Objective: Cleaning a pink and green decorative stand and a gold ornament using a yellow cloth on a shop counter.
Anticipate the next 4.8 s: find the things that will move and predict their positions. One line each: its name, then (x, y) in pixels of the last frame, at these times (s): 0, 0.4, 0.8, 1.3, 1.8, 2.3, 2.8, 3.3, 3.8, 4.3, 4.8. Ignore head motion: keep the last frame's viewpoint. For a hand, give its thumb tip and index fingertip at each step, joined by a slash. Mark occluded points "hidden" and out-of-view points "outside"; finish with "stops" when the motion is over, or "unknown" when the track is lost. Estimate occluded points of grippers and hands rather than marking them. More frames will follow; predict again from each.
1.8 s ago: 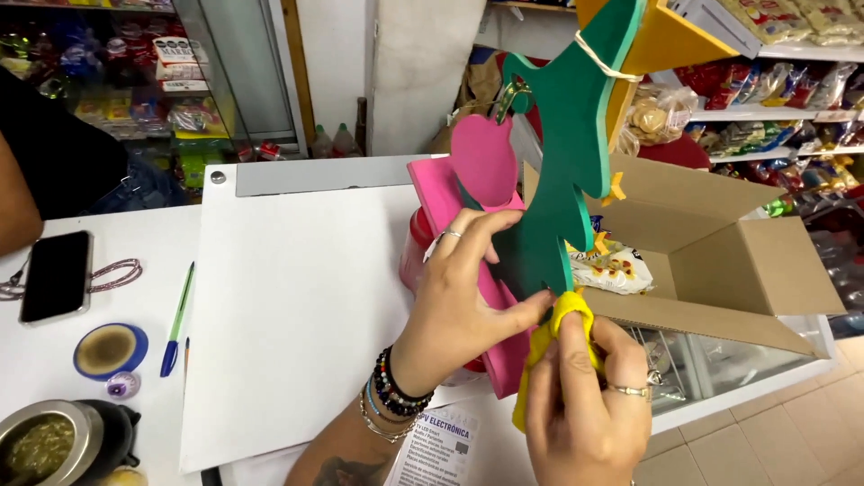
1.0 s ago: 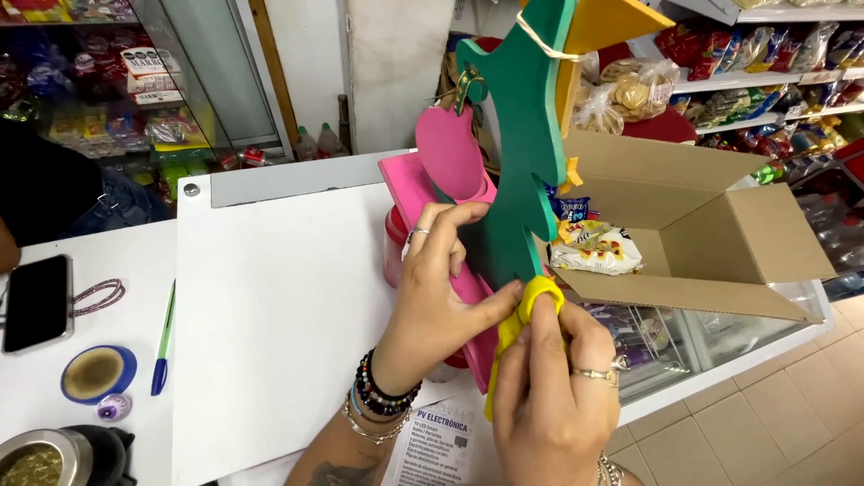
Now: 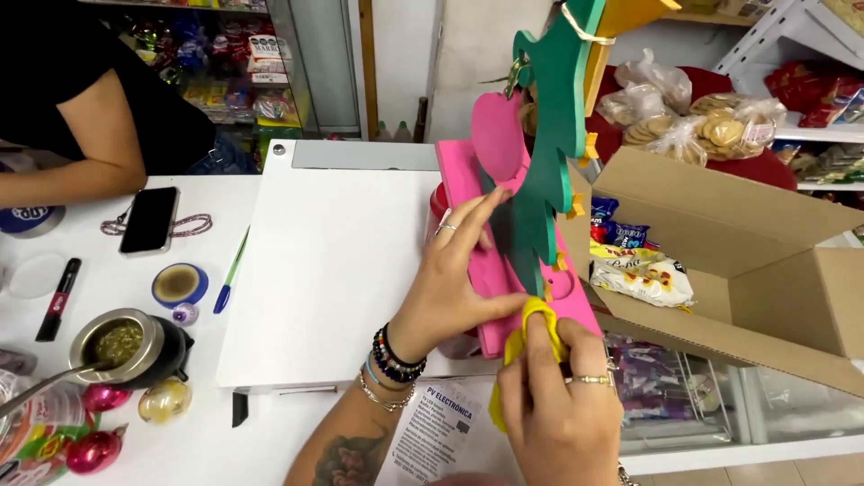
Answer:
yellow cloth: (527, 335) (511, 336) (521, 290) (540, 277) (546, 430) (539, 422) (601, 11) (625, 118) (605, 125) (580, 193) (602, 64)
left hand: (531, 297)/(505, 191) (522, 290)/(505, 188) (512, 280)/(502, 195) (527, 286)/(507, 195) (536, 368)/(528, 332) (496, 416)/(518, 361) (544, 84)/outside (591, 91)/(618, 64) (629, 118)/(649, 71) (586, 148)/(603, 138) (609, 125)/(643, 88)
right hand: (525, 348)/(534, 317) (536, 306)/(536, 285) (505, 297)/(526, 268) (516, 305)/(543, 274) (553, 448)/(570, 413) (637, 422)/(654, 368) (549, 343)/(560, 291) (594, 328)/(593, 257) (532, 296)/(524, 177) (540, 289)/(522, 177) (520, 295)/(514, 178)

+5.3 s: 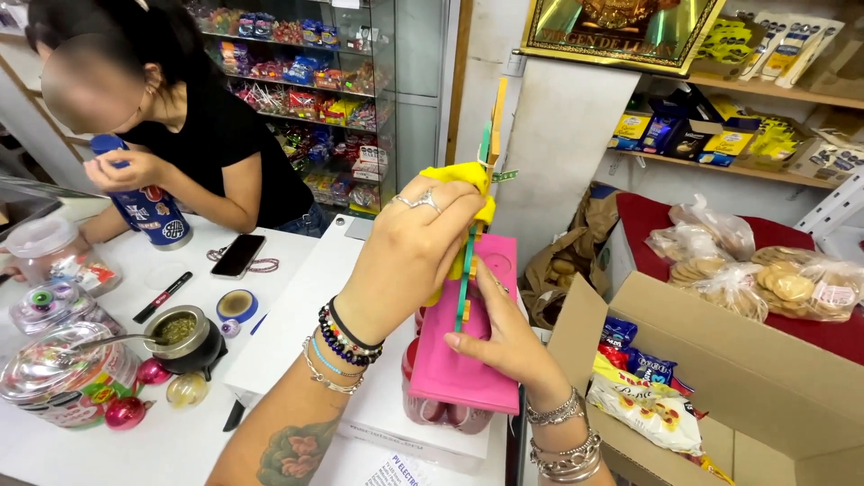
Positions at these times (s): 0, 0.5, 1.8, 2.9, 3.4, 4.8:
yellow cloth: (462, 189) (463, 183) (409, 413) (610, 276) (529, 198) (535, 176)
left hand: (468, 218)/(486, 197) (465, 207)/(483, 182) (376, 392)/(394, 361) (456, 133)/(488, 61) (493, 141)/(516, 96) (487, 135)/(512, 148)
right hand: (435, 340)/(463, 246) (438, 344)/(466, 251) outside/(442, 371) (585, 272)/(629, 239) (490, 206)/(551, 163) (489, 184)/(540, 148)

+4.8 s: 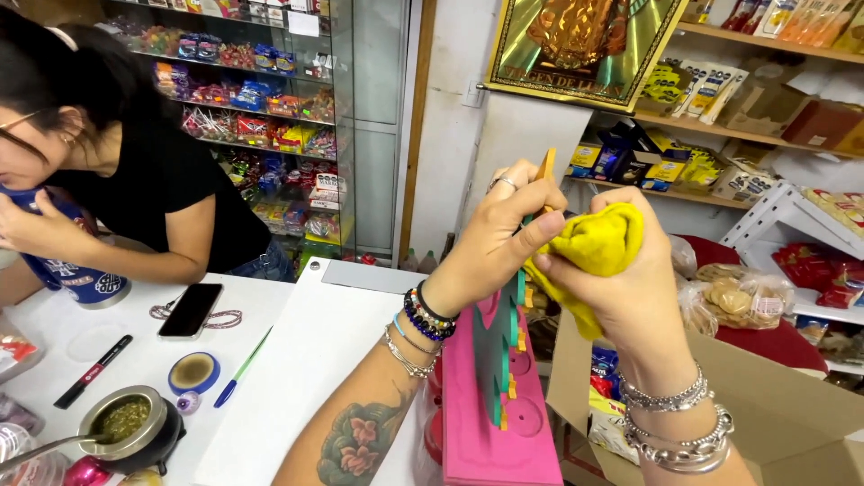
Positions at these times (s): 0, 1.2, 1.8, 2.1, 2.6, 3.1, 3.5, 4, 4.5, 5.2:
yellow cloth: (591, 251) (586, 260) (596, 252) (592, 261) (585, 261) (588, 249) (575, 265) (682, 255) (615, 154) (582, 165)
left hand: (556, 215)/(561, 219) (558, 216)/(558, 225) (563, 218)/(560, 226) (558, 219)/(562, 223) (560, 219)/(564, 221) (559, 222)/(560, 227) (559, 221)/(559, 230) (535, 234)/(582, 167) (571, 243)/(556, 164) (571, 240)/(549, 155)
right hand: (537, 257)/(595, 221) (538, 269)/(578, 239) (544, 255)/(593, 227) (541, 269)/(590, 236) (535, 277)/(570, 241) (539, 253)/(583, 222) (533, 282)/(566, 247) (627, 250)/(697, 210) (560, 169)/(613, 122) (553, 200)/(567, 145)

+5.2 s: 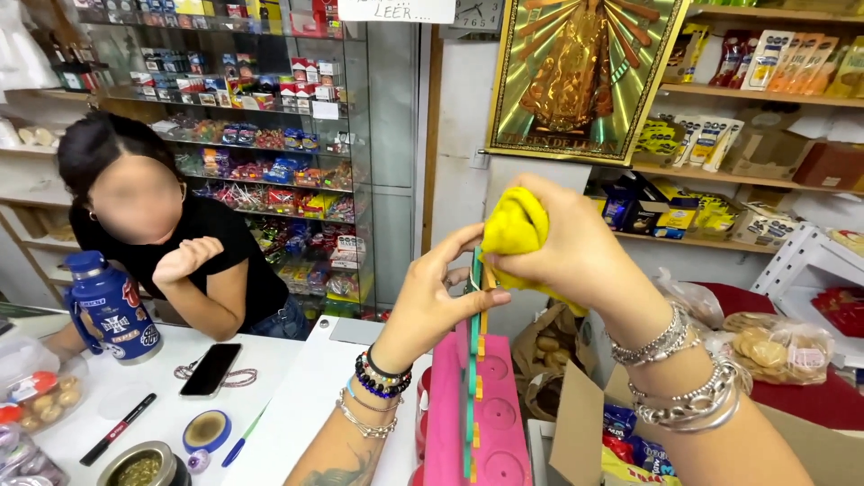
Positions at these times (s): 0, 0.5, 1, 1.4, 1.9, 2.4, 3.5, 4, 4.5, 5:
yellow cloth: (517, 232) (542, 184) (591, 341) (602, 458) outside outside outside outside outside outside
left hand: (508, 298)/(488, 225) (509, 301)/(491, 227) (410, 397)/(408, 353) outside outside outside outside outside outside outside
right hand: (493, 263)/(501, 216) (517, 204)/(542, 157) (593, 310)/(604, 295) (635, 442)/(617, 401) outside outside outside outside outside outside

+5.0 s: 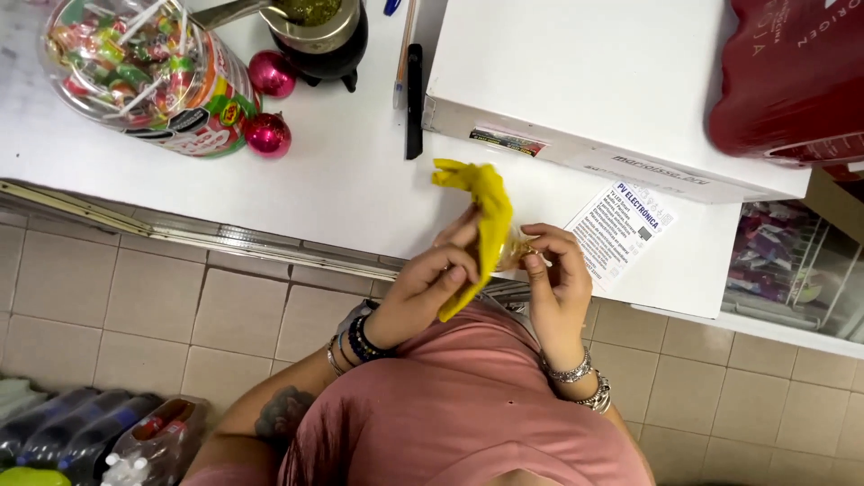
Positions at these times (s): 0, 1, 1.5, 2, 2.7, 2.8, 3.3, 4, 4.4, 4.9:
yellow cloth: (482, 229) (541, 213) (657, 288) (704, 294) (761, 276) (747, 269) (714, 244) (690, 223) (715, 218) (701, 215)
gold ball ornament: (510, 251) (524, 245) (590, 300) (617, 272) (647, 264) (648, 266) (657, 264) (718, 275) (704, 227) (697, 229)
left hand: (466, 261)/(482, 280) (579, 285)/(554, 234) (648, 383)/(648, 297) (722, 322)/(690, 272) (710, 306)/(707, 235) (684, 304)/(690, 220) (616, 288)/(641, 198) (578, 257)/(628, 193) (697, 294)/(689, 213) (712, 297)/(681, 246)
right hand: (532, 249)/(529, 245) (580, 265)/(539, 250) (628, 265)/(573, 266) (606, 272)/(613, 239) (610, 272)/(615, 239) (625, 271)/(642, 231) (688, 299)/(662, 247) (804, 283)/(700, 274) (703, 264)/(751, 202) (696, 258)/(756, 208)

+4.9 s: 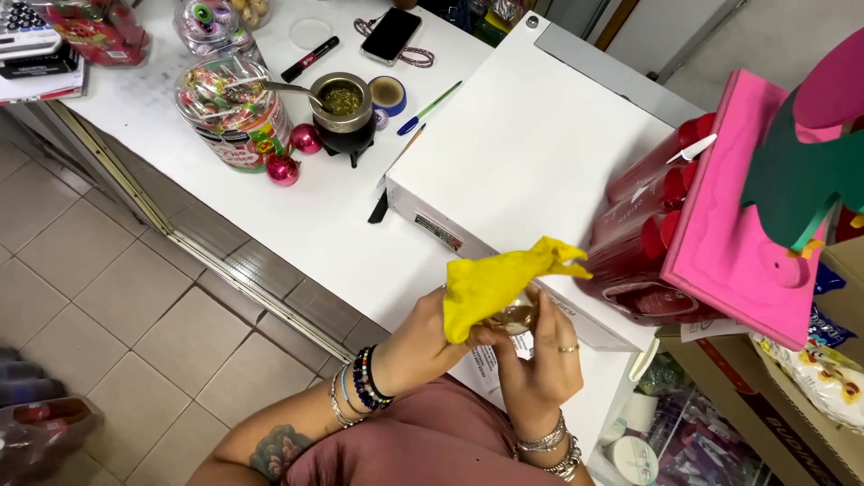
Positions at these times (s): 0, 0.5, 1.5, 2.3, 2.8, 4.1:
yellow cloth: (497, 283) (482, 281) (445, 285) (446, 295) (467, 299) (437, 307)
gold ball ornament: (513, 311) (505, 303) (507, 306) (480, 349) (468, 350) (526, 321)
left hand: (486, 340)/(499, 318) (485, 333)/(497, 321) (402, 251)/(452, 254) (407, 267)/(442, 265) (425, 288)/(464, 288) (433, 281)/(414, 292)
right hand: (502, 326)/(541, 298) (499, 308)/(526, 294) (539, 309)/(498, 293) (480, 377)/(493, 319) (457, 375)/(479, 319) (553, 339)/(511, 301)

